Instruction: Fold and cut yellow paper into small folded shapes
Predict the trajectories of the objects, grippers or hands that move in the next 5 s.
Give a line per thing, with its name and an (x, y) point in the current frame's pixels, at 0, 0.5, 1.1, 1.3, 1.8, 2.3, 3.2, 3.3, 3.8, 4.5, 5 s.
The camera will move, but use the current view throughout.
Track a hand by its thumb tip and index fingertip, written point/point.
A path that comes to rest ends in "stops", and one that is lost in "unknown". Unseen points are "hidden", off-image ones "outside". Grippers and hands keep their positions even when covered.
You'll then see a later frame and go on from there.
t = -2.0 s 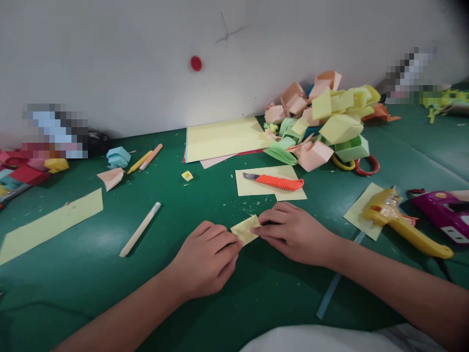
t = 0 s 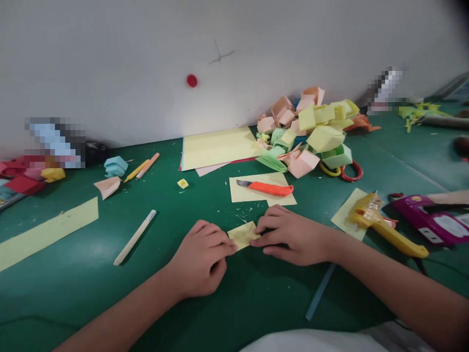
small folded yellow paper: (243, 236) (245, 236) (246, 241) (245, 242) (247, 242) (248, 242) (245, 244) (243, 244) (238, 246) (237, 244) (240, 248)
left hand: (225, 253)/(240, 252) (232, 241)/(231, 241) (234, 236)/(236, 241) (234, 241)/(240, 239) (239, 251)/(240, 249) (228, 271)/(242, 248) (241, 267)/(245, 246) (243, 269)/(245, 245) (225, 239)/(235, 233) (225, 236)/(234, 232) (229, 245)/(236, 241)
right hand: (267, 251)/(254, 249) (255, 238)/(244, 223) (255, 235)/(247, 239) (258, 238)/(250, 243) (269, 246)/(254, 251) (274, 244)/(255, 241) (264, 254)/(255, 251) (257, 251)/(249, 246) (254, 239)/(243, 239) (254, 246)/(245, 249) (263, 259)/(251, 259)

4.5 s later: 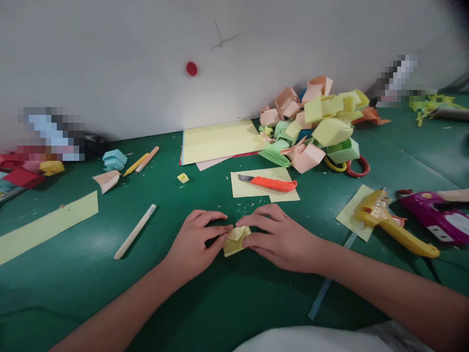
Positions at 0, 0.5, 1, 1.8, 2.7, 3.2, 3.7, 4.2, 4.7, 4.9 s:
small folded yellow paper: (237, 241) (240, 245) (246, 249) (248, 244) (245, 243) (242, 233) (241, 228) stops
left hand: (225, 232)/(234, 229) (229, 241)/(235, 237) (233, 255)/(240, 249) (236, 259)/(243, 248) (237, 262)/(240, 255) (235, 252)/(239, 249) (230, 233)/(229, 239) (229, 227)/(224, 233) (227, 224)/(226, 226) (230, 231)/(236, 233)
right hand: (254, 243)/(245, 246) (263, 256)/(251, 256) (268, 248)/(257, 253) (273, 246)/(250, 248) (261, 260)/(252, 250) (260, 242)/(254, 242) (255, 230)/(257, 234) (253, 223)/(257, 227) (252, 221)/(253, 222) (252, 222)/(252, 223)

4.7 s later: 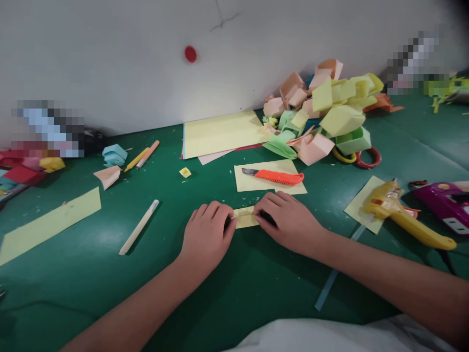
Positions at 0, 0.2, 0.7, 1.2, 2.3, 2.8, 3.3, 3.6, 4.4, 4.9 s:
small folded yellow paper: (245, 217) (247, 219) (246, 220) (244, 220) (245, 221) (246, 221) (247, 221) (246, 221) (246, 222) (247, 228)
left hand: (231, 218)/(230, 220) (235, 225)/(241, 227) (242, 232)/(241, 232) (240, 250)/(242, 228) (247, 273)/(242, 231) (247, 272)/(242, 230) (247, 272)/(243, 231) (248, 274)/(244, 231) (239, 228)/(238, 222) (239, 223)/(243, 226)
right hand: (257, 215)/(258, 216) (258, 216)/(257, 217) (260, 225)/(256, 226) (270, 230)/(254, 227) (265, 221)/(253, 213) (267, 221)/(257, 211) (265, 223)/(260, 213) (265, 223)/(248, 223) (256, 222)/(255, 219) (255, 220)/(252, 224)

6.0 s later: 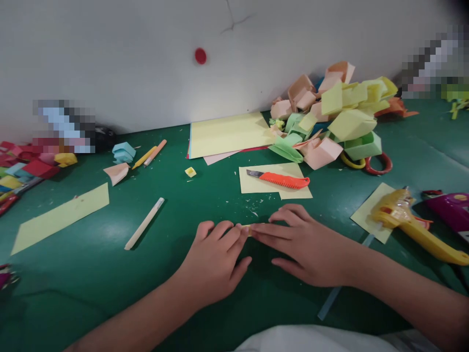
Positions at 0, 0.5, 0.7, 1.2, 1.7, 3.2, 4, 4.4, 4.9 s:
left hand: (249, 255)/(250, 235) (239, 237)/(246, 235) (240, 233)/(245, 236) (235, 230)/(243, 225) (229, 226)/(237, 214) (224, 220)/(223, 223) (224, 222)/(233, 219) stops
right hand: (273, 259)/(251, 236) (273, 250)/(254, 234) (277, 246)/(260, 238) (273, 239)/(257, 237) (262, 233)/(253, 228) (260, 242)/(255, 239) (259, 242)/(247, 241) (267, 239)/(247, 239) (263, 244)/(247, 238)

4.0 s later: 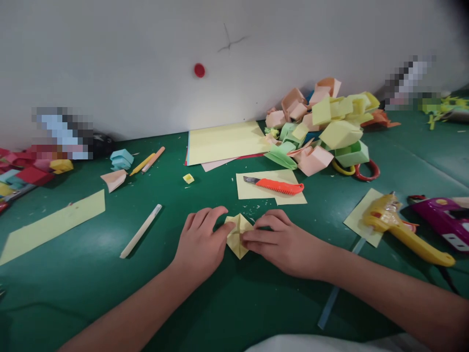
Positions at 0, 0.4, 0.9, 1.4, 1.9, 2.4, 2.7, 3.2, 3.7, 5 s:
small folded yellow paper: (239, 236) (240, 236) (242, 232) (245, 230) (244, 229) (246, 225) (247, 225) (246, 224) (246, 223) (247, 218)
left hand: (222, 229)/(232, 226) (221, 229)/(232, 225) (225, 230)/(231, 222) (237, 243)/(240, 235) (242, 244)/(239, 238) (231, 229)/(236, 221) (233, 234)/(241, 229) (234, 233)/(240, 228) (235, 254)/(242, 236) (230, 223)/(238, 214)
right hand: (257, 248)/(245, 248) (265, 245)/(245, 246) (262, 250)/(245, 244) (265, 245)/(261, 241) (257, 241)/(253, 240) (259, 228)/(254, 227) (259, 227)/(256, 229) (265, 233)/(251, 234) (268, 239)/(252, 236) (265, 223)/(254, 221)

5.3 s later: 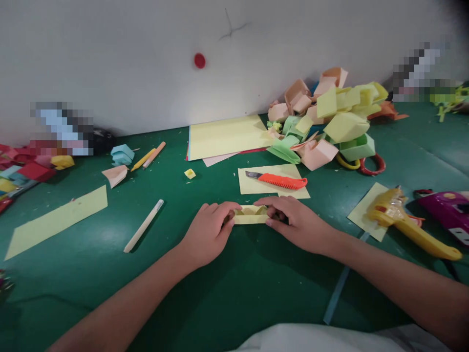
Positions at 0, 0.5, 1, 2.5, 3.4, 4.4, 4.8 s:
small folded yellow paper: (251, 215) (251, 220) (252, 226) (250, 220) (248, 219) stops
left hand: (232, 218)/(240, 212) (239, 232)/(248, 227) (244, 235)/(245, 239) (237, 241)/(244, 225) (240, 254)/(246, 230) (231, 242)/(242, 231) (231, 242)/(244, 228)
right hand: (269, 218)/(255, 206) (271, 228)/(259, 229) (269, 236)/(266, 239) (265, 226)/(258, 221) (265, 223)/(260, 222) (269, 218)/(263, 217) (269, 215)/(261, 213)

